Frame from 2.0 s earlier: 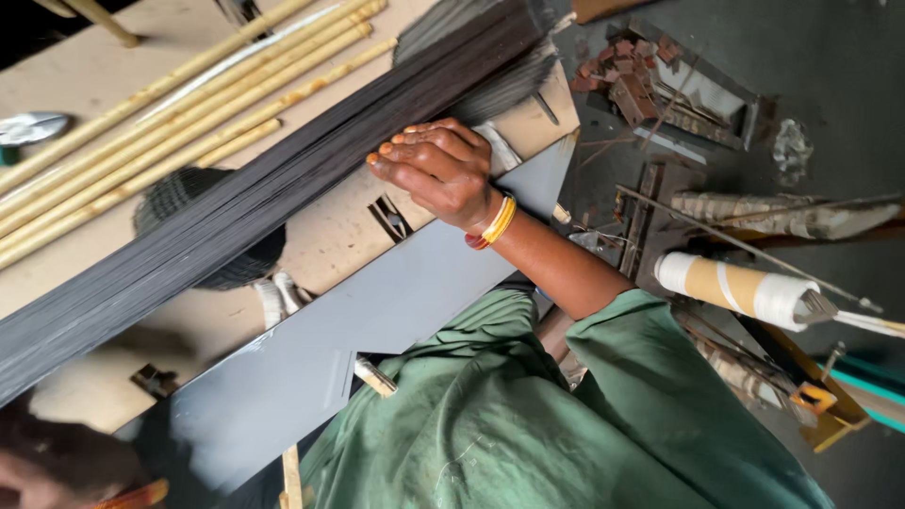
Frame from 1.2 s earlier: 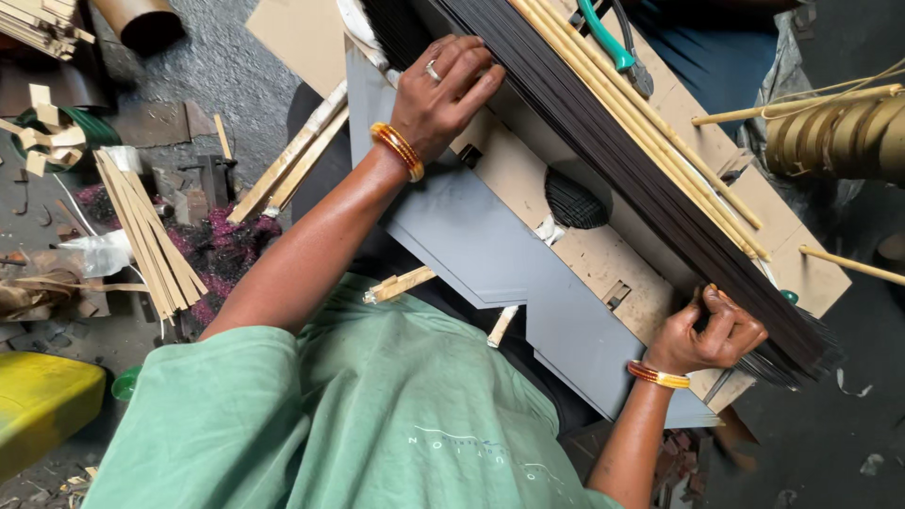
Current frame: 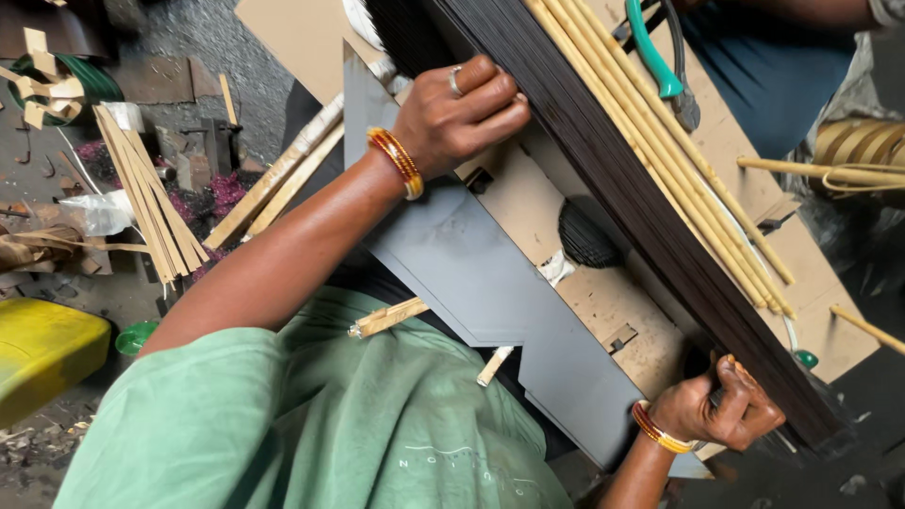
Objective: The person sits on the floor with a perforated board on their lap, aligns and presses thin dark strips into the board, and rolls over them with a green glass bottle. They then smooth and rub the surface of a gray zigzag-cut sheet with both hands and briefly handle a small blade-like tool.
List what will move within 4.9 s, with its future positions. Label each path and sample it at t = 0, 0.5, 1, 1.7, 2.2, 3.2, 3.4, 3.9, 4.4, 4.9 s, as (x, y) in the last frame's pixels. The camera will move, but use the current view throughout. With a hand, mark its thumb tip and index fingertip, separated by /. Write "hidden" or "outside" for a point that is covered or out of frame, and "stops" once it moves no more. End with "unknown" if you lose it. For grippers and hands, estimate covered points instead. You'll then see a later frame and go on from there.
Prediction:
green-handled screwdriver: hidden hidden hidden hidden hidden (753, 439) (787, 480) outside (587, 253) (544, 233)
left hand: (494, 106)/(507, 107) (494, 109)/(510, 102) (533, 117)/(535, 115) (509, 124)/(505, 151) (484, 110)/(500, 99) outside unknown
right hand: (742, 359)/(725, 366) (732, 353)/(720, 358) (726, 361)/(723, 362) (728, 383)/(722, 384) (704, 366)/(710, 357) (741, 432)/(756, 434) (754, 483)/(759, 484) outside (534, 229)/(554, 217) (510, 217)/(525, 204)

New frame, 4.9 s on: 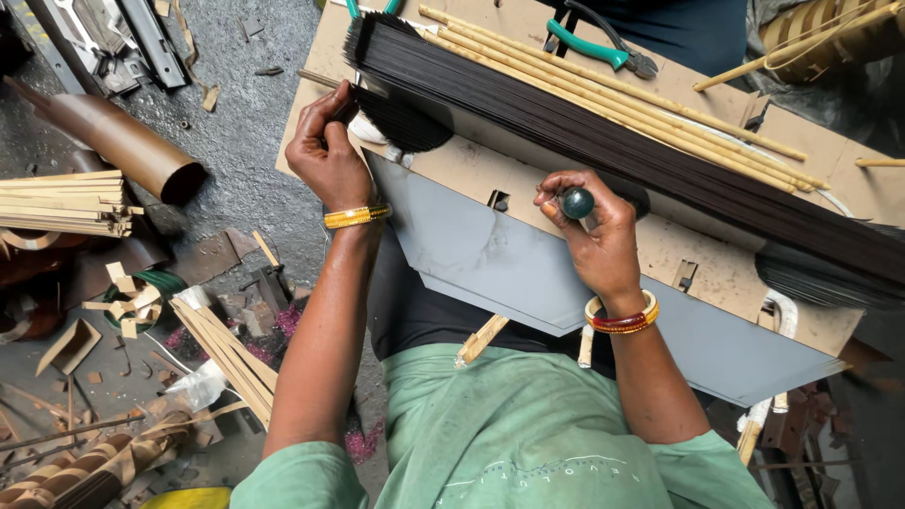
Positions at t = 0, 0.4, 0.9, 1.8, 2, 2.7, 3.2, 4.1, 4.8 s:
green-handled screwdriver: (574, 202) (581, 208) (490, 15) outside outside outside (383, 79) (322, 170) (738, 269)
thin flat spacer strip: (324, 81) (324, 80) (321, 78) (318, 75) (324, 72) (344, 65) (273, 63) (352, 100) hidden
left hand: (336, 120)/(346, 86) (349, 108)/(347, 102) (364, 88)/(348, 107) (367, 84)/(349, 102) (336, 57)/(325, 68) (314, 30)/(319, 26) (254, 67)/(269, 44) (329, 108)/(332, 88) (428, 152)/(427, 135)
right hand: (541, 204)/(548, 188) (536, 201)/(549, 178) outside/(430, 13) outside/(345, 21) outside/(330, 15) outside (331, 62)/(319, 54) (304, 152)/(291, 123) (739, 281)/(642, 228)

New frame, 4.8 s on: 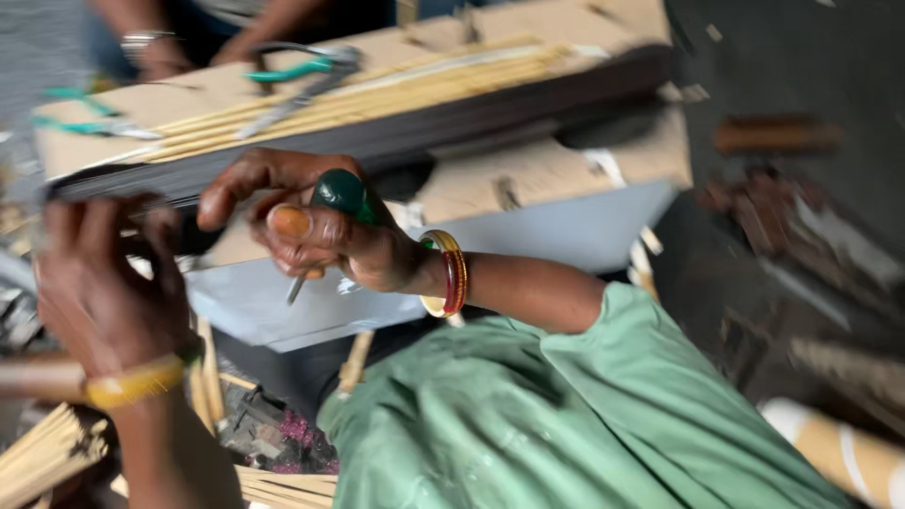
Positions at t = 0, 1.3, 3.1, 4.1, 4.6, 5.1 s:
green-handled screwdriver: (332, 209) (596, 38) (625, 166) (737, 74) hidden hidden
thin flat spacer strip: hidden hidden (716, 105) (681, 98) stops
left hand: (152, 254)/(137, 242) (630, 82)/(641, 45) (671, 140)/(634, 155) (660, 151)/(614, 65) (369, 269)/(373, 260) (406, 285)/(385, 232)
right hand: (283, 234)/(232, 231) (666, 157)/(692, 98) (729, 115)/(711, 102) (739, 91)/(721, 84) unknown

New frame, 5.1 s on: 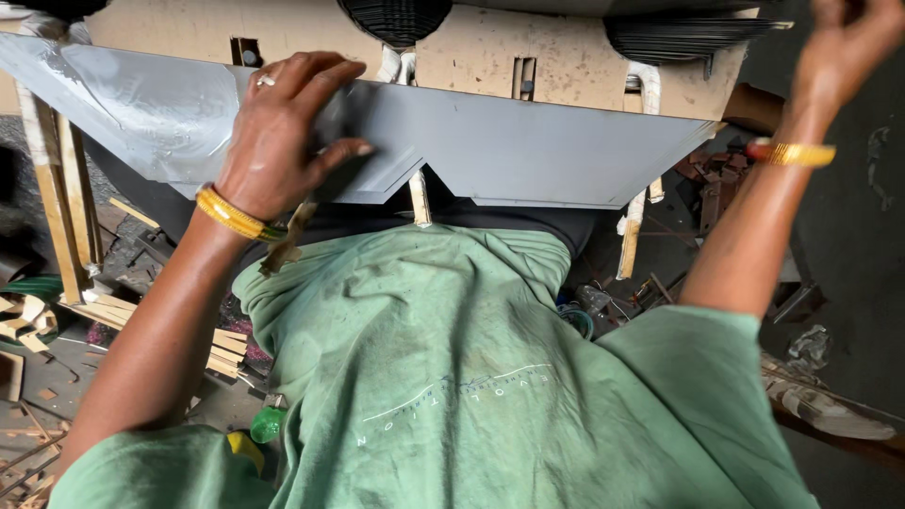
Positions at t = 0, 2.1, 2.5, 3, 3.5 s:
gray notched metal sheet: hidden (530, 160) (401, 150) (399, 139) (404, 132)
left hand: (366, 152)/(355, 69) (372, 222)/(377, 62) (383, 222)/(405, 81) (395, 195)/(378, 79) (397, 194)/(384, 87)

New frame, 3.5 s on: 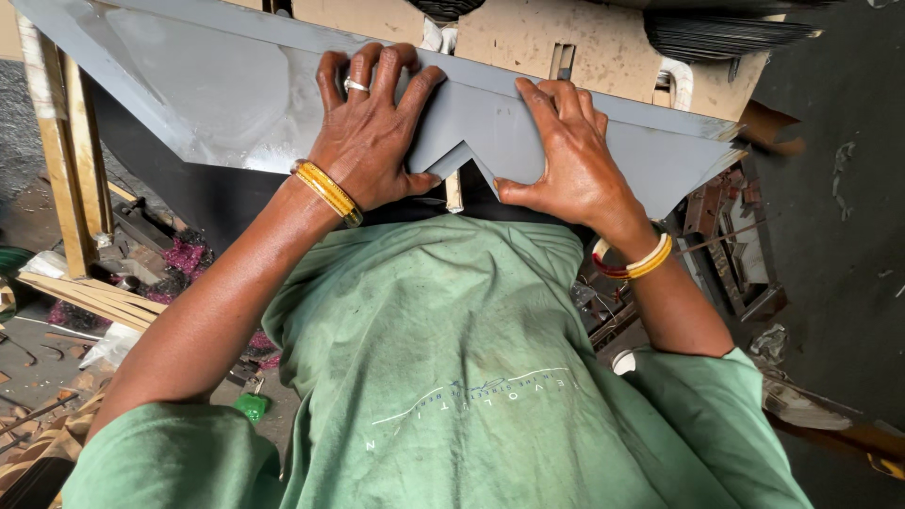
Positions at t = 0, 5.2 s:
right hand: (502, 193)/(526, 77) outside

